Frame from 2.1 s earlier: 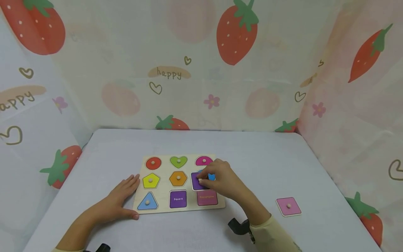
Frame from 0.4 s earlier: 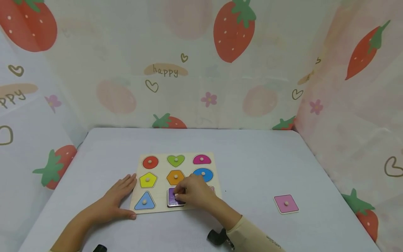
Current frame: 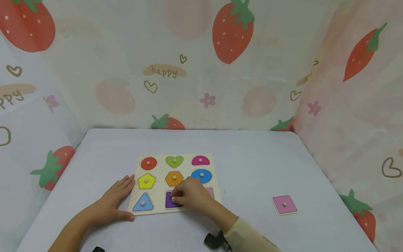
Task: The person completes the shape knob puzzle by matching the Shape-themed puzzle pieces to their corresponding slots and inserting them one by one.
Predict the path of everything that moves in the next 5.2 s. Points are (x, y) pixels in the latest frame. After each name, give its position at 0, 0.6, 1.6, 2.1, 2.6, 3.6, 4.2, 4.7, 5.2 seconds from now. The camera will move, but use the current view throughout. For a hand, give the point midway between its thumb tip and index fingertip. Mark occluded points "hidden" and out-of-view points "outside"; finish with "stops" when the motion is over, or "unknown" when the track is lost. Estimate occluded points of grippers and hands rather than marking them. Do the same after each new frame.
right hand: (171, 193) (171, 193) (176, 191) (196, 181) (228, 170) (272, 181) (279, 189) (273, 197) (274, 199)

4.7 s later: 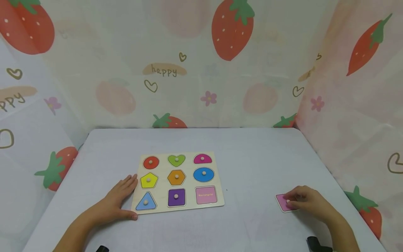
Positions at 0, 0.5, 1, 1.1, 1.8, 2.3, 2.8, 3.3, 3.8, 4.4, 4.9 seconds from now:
pink rectangle knob puzzle piece: (287, 202) (287, 202) (287, 201) (286, 201) (277, 192) (265, 183) (245, 179) (229, 176) (220, 178) (209, 188) (206, 191)
right hand: (276, 194) (277, 196) (277, 196) (276, 195) (268, 187) (256, 179) (240, 176) (223, 172) (214, 176) (204, 183) (202, 187)

